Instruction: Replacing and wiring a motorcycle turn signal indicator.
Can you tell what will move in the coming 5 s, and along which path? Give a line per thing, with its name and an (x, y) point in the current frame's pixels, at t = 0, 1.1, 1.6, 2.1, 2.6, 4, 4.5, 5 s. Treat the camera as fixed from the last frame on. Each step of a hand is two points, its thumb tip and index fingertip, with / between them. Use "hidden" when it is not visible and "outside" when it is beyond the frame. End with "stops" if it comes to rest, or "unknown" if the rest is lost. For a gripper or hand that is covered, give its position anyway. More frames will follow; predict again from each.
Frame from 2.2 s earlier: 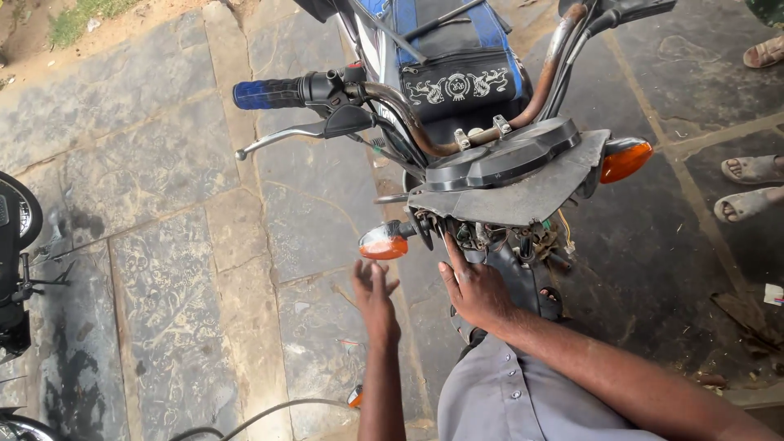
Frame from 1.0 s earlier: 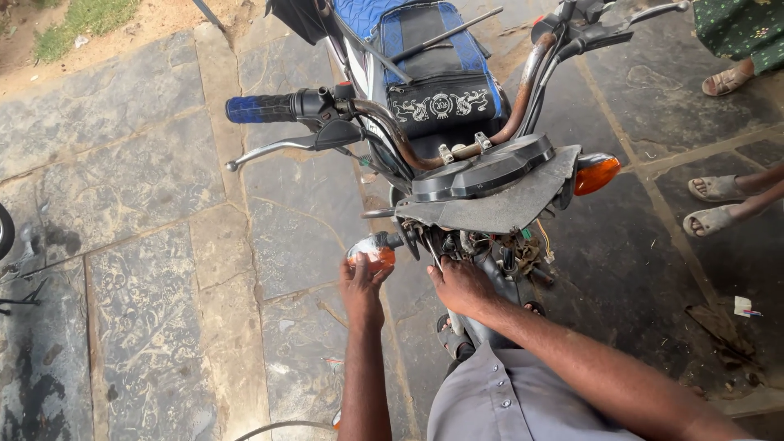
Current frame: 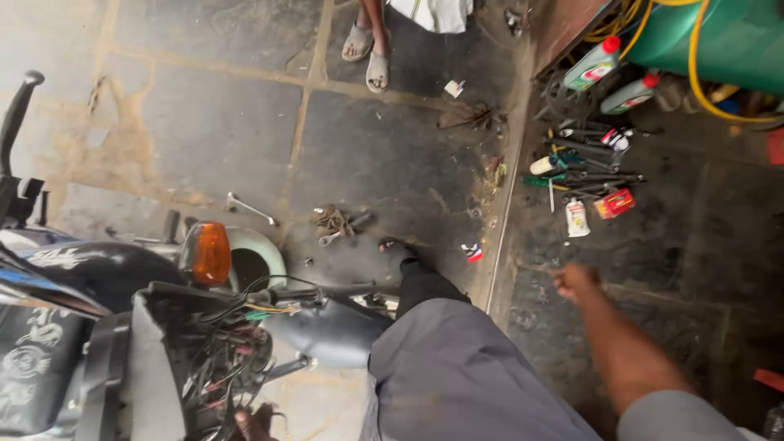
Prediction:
grey and black indicator wires with green ends: hidden (381, 404) (390, 397) (377, 383) (347, 372) (356, 429) outside outside
left hand: (315, 386)/(310, 372) (384, 403)/(390, 399) (353, 404)/(359, 393) (385, 403)/(379, 395) (355, 381)/(350, 368) outside/(369, 438) outside outside
right hand: (559, 269)/(555, 270) (405, 399)/(397, 392) (387, 383)/(388, 384) (379, 373)/(378, 371) (343, 342)/(337, 321) (379, 406)/(361, 405) (356, 329)/(343, 311) (368, 329)/(370, 320)

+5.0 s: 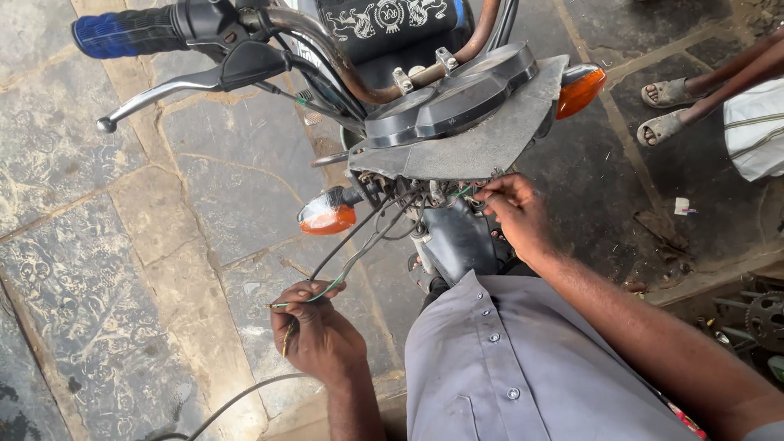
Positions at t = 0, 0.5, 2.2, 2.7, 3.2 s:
grey and black indicator wires with green ends: (343, 266) (349, 266) (435, 223) (449, 216) (490, 210)
right hand: (488, 195)/(493, 190) (473, 208)/(475, 188) (485, 209)/(485, 203) (513, 190)/(521, 190) (562, 214)/(555, 224)

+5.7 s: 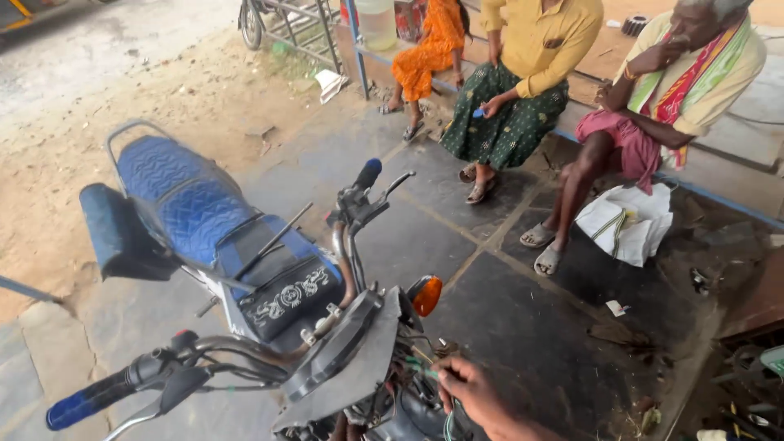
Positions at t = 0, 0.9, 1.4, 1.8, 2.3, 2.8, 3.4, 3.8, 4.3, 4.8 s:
grey and black indicator wires with green ends: (443, 398) (430, 383) (507, 385) (480, 421) outside outside outside outside outside outside
right hand: (444, 366)/(436, 372) (384, 409)/(386, 403) (501, 330)/(501, 331) (498, 346)/(483, 368) outside (441, 426)/(434, 423) (440, 414)/(433, 421) (455, 399)/(447, 405) (439, 430)/(426, 422) (440, 413)/(428, 416)

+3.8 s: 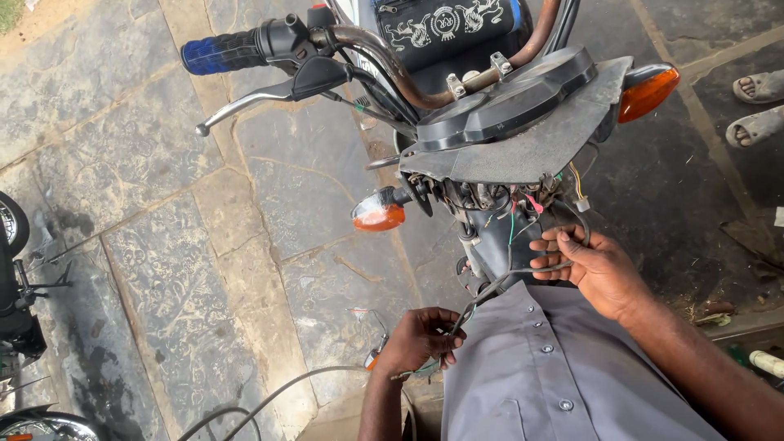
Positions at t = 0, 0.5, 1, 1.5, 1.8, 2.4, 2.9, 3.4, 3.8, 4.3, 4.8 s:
grey and black indicator wires with green ends: (484, 294) (498, 290) (466, 271) (487, 262) (494, 278) (497, 283) (487, 289) (522, 344) (530, 363) (529, 338) (523, 321)
left hand: (458, 342)/(460, 322) (467, 328)/(472, 312) (414, 327)/(419, 319) (465, 300)/(460, 291) (488, 296)/(485, 280) (480, 295)/(471, 276) (462, 282)/(467, 285) (512, 331)/(497, 330) (532, 361)/(504, 349) (476, 360)/(470, 350) (547, 234)/(543, 217)
right hand: (566, 239)/(549, 239) (536, 260)/(520, 245) (541, 244)/(526, 241) (586, 233)/(593, 214) (506, 287)/(505, 254) (528, 291)/(539, 286) (521, 315)/(531, 308) (561, 369)/(573, 365) (560, 393)/(572, 386) (581, 337)/(589, 312) (537, 330)/(550, 323)

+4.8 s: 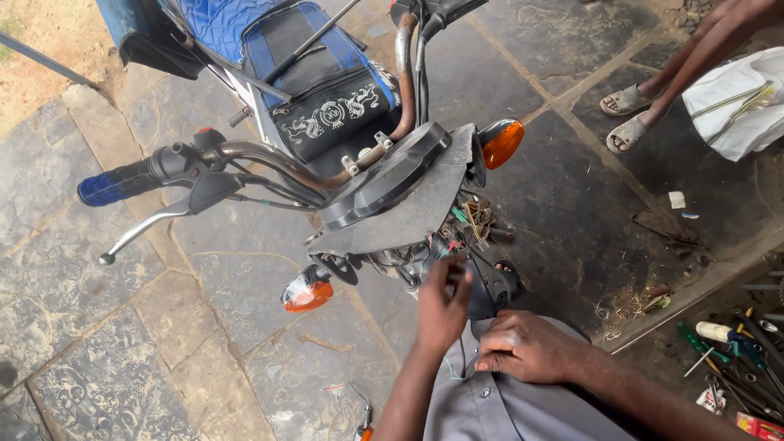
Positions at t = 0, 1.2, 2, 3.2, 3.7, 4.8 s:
grey and black indicator wires with green ends: (466, 361) (490, 289) (490, 296) (461, 322) (455, 315) (456, 298)
left hand: (468, 273)/(462, 258) (469, 243)/(466, 235) (479, 326)/(476, 314) (431, 312)/(442, 307) (445, 318)/(443, 304) (392, 317)/(397, 317)
right hand: (478, 367)/(491, 357) (485, 347)/(500, 339) (531, 278)/(525, 289) (495, 336)/(491, 326) (471, 327)/(467, 312) (525, 274)/(535, 271)

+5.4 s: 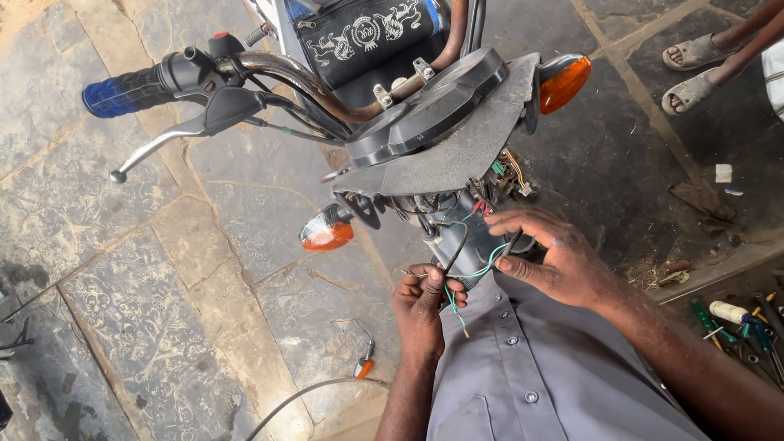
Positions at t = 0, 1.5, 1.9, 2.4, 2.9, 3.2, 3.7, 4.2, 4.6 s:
grey and black indicator wires with green ends: (475, 267) (632, 251) (559, 268) (539, 274) (471, 216) (467, 215) (468, 218) (460, 228) (465, 229)
left hand: (436, 269)/(441, 272) (473, 239)/(468, 228) (504, 192)/(494, 197) (493, 200)/(486, 197) (474, 216)/(468, 208) (448, 206)/(438, 200) (454, 209)/(454, 208) (505, 253)/(508, 253) (483, 286)/(489, 283)
right hand: (498, 261)/(496, 222) (697, 263)/(654, 268) (573, 296)/(561, 304) (555, 300)/(539, 264) (466, 193)/(465, 181) (471, 197)/(473, 183) (467, 181)/(471, 166) (474, 189)/(477, 170) (480, 186)/(479, 186)

